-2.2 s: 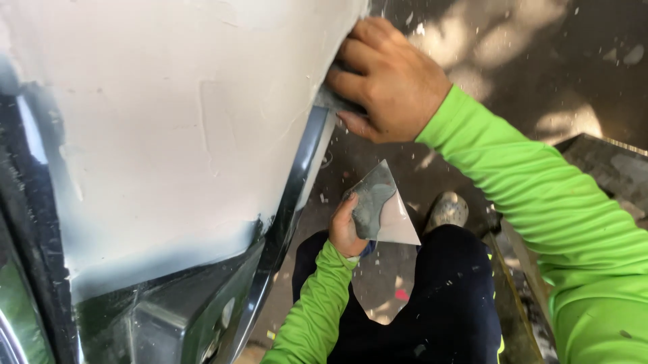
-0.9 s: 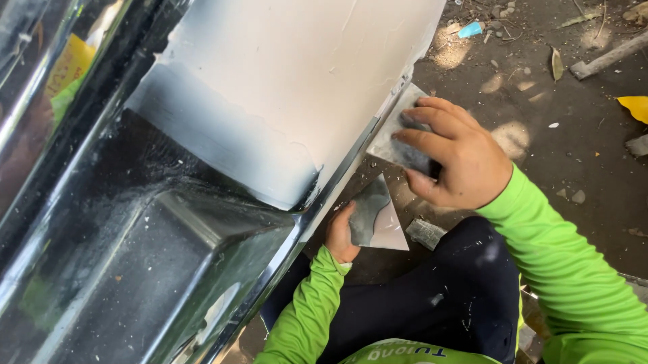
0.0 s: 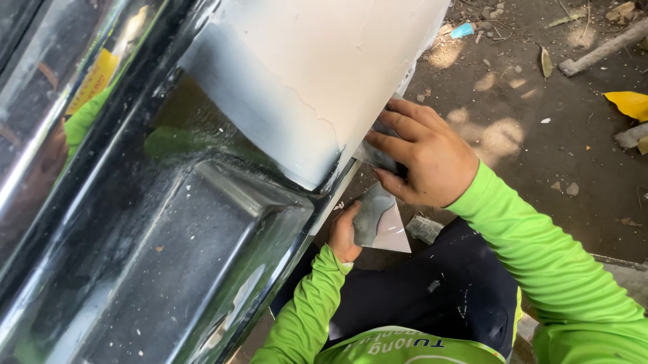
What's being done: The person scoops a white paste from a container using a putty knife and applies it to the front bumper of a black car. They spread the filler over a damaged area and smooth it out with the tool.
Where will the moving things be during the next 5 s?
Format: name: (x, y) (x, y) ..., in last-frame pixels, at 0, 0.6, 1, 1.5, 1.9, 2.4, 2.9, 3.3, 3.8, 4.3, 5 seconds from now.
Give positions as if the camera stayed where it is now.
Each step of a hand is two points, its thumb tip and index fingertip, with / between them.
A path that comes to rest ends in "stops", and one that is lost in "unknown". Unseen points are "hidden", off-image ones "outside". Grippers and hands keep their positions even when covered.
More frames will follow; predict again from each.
metal putty blade with a blob of pink filler: (381, 221) (375, 216) (376, 216) (376, 217) (374, 218) (374, 217) (374, 218) (372, 220) (404, 187) (419, 170) (394, 206)
rectangular metal putty spreader: (380, 150) (387, 142) (389, 143) (401, 128) (389, 132) (394, 129) (417, 104) (418, 98) (440, 202) (473, 202) (476, 128)
left hand: (357, 203)/(369, 198) (351, 201)/(356, 189) (351, 200)/(358, 190) (353, 201)/(361, 194) (352, 202)/(362, 194) (351, 200)/(362, 193) (350, 201)/(363, 196) (348, 204)/(361, 198) (386, 176)/(399, 169) (394, 173)/(398, 153) (364, 205)/(371, 186)
right hand: (384, 173)/(369, 134) (381, 158)/(372, 120) (383, 158)/(374, 124) (406, 165)/(390, 124) (384, 152)/(375, 113) (395, 151)/(379, 110) (424, 140)/(412, 102) (426, 126)/(412, 90) (450, 233)/(435, 202) (474, 235)/(476, 196) (497, 156)/(483, 117)

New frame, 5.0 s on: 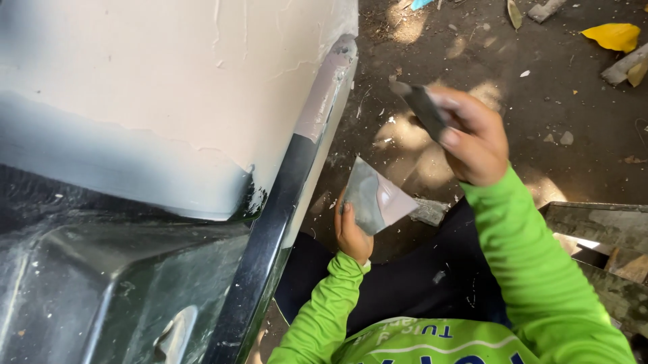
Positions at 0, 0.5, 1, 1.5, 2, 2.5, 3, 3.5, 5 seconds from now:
metal putty blade with a blob of pink filler: (376, 198) (376, 205) (378, 207) (379, 207) (381, 208) (376, 209) (372, 212) stops
rectangular metal putty spreader: (422, 109) (349, 71) (362, 61) (358, 60) (347, 61) (363, 61) (369, 56) (357, 54) (386, 60)
left hand: (345, 204)/(350, 183) (347, 208)/(356, 190) (351, 210)/(359, 192) (351, 209)/(360, 192) (354, 210)/(362, 193) (349, 210)/(359, 194) (344, 213)/(356, 196) (344, 215)/(355, 198) (344, 217)/(355, 202)
right hand: (447, 134)/(428, 95) (337, 95)/(342, 58) (360, 84)/(359, 55) (350, 73)/(350, 51) (336, 76)/(334, 55) (353, 64)/(350, 47) (371, 72)/(366, 52) (354, 75)/(353, 52) (390, 80)/(383, 54)

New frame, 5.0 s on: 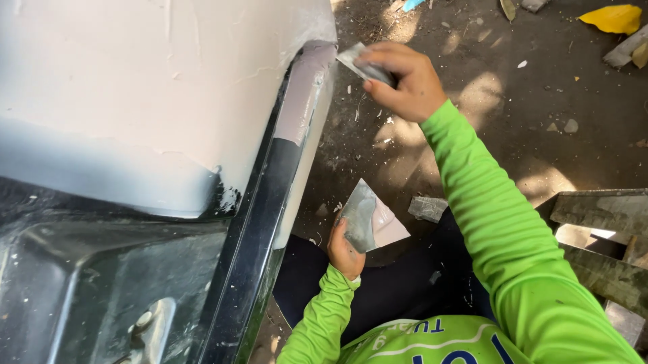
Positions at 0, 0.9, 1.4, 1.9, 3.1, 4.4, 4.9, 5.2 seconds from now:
metal putty blade with a blob of pink filler: (371, 218) (373, 216) (369, 216) (368, 215) (391, 151) (351, 112) (360, 148) (350, 156)
rectangular metal putty spreader: (366, 66) (345, 89) (334, 115) (332, 116) (415, 175) (446, 76) (413, 50) (366, 62)
left hand: (343, 222)/(354, 206) (345, 218)/(356, 201) (342, 219)/(352, 202) (342, 219)/(352, 204) (386, 166)/(383, 147) (338, 117)/(329, 111) (340, 146)/(340, 135) (333, 153)/(334, 143)
right hand: (371, 85)/(362, 60) (359, 124)/(340, 97) (348, 151)/(326, 129) (350, 151)/(326, 127) (423, 211)/(403, 189) (480, 63)/(437, 65) (436, 47)/(415, 34) (370, 82)/(370, 48)

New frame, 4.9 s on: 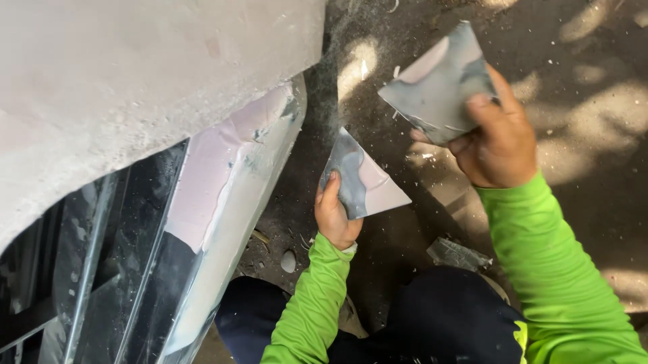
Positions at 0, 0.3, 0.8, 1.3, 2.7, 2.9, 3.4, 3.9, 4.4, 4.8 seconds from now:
metal putty blade with a blob of pink filler: (359, 180) (348, 184) (348, 194) (349, 197) (336, 211) (343, 210) (341, 210) (344, 208) (348, 207) (349, 205)
rectangular metal putty spreader: (442, 88) (355, 104) (331, 103) (326, 101) (318, 151) (301, 125) (301, 142) (325, 138) (357, 107) (337, 114)
left hand: (334, 174)/(341, 157) (326, 177)/(335, 162) (323, 189)/(328, 178) (323, 192)/(328, 181) (313, 208)/(318, 195) (318, 207)/(324, 195) (318, 208)/(324, 194) (320, 205)/(325, 192) (323, 203)/(330, 189) (326, 200)/(334, 187)
right hand: (475, 97)/(458, 57) (362, 127)/(360, 89) (339, 131)/(319, 87) (338, 136)/(315, 88) (341, 185)/(304, 178) (325, 172)/(277, 153) (324, 189)/(275, 160) (364, 179)/(317, 151) (386, 136)/(348, 88) (370, 157)/(334, 117)

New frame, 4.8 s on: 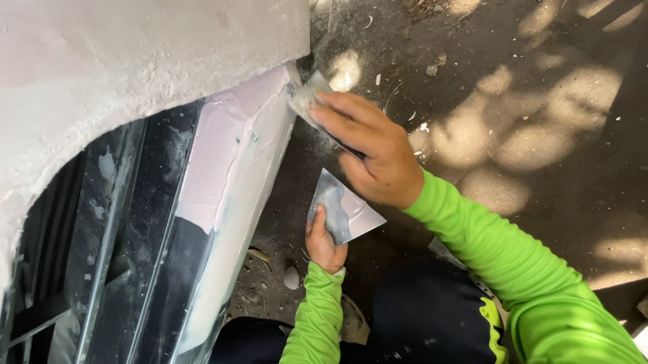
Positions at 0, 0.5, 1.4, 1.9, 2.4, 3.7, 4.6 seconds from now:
metal putty blade with a blob of pink filler: (342, 208) (342, 212) (341, 209) (338, 208) (357, 176) (351, 185) (347, 183)
rectangular metal putty spreader: (320, 108) (325, 120) (352, 94) (331, 94) (378, 135) (343, 62) (320, 38)
left hand: (320, 206)/(326, 194) (319, 209)/(326, 199) (317, 206)/(324, 194) (316, 205)/(323, 193) (328, 174)/(338, 158) (327, 190)/(331, 177) (323, 187)/(329, 174)
right hand: (354, 146)/(317, 110) (338, 146)/(319, 104) (374, 84)/(348, 73) (356, 80)/(324, 81) (404, 164)/(382, 122) (351, 83)/(326, 82) (330, 60)/(308, 52)

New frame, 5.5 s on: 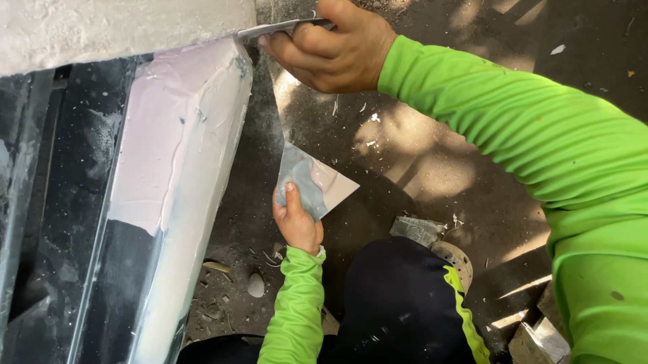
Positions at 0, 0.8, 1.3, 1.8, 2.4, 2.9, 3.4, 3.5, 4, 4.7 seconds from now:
metal putty blade with a blob of pink filler: (314, 183) (342, 149) (331, 152) (343, 149) (350, 159) (359, 171) (380, 165) (380, 163) (370, 162) (370, 157)
rectangular metal putty spreader: (283, 28) (396, 131) (392, 185) (394, 171) (282, 105) (202, 72) (245, 97) (233, 93) (221, 82) (212, 80)
left hand: (288, 185)/(292, 173) (315, 159)/(316, 137) (332, 174)/(320, 148) (325, 161)/(323, 137) (328, 165)/(324, 142) (337, 175)/(335, 150) (356, 168)/(358, 145) (356, 164)/(355, 139) (344, 164)/(347, 139) (345, 157)/(347, 134)
right hand: (288, 51)/(273, 31) (420, 174)/(384, 144) (411, 225)/(378, 203) (407, 210)/(387, 175) (301, 132)/(236, 138) (253, 116)/(185, 100) (310, 149)/(251, 122) (307, 149)/(255, 134) (270, 110)/(275, 124) (303, 72)/(164, 77)

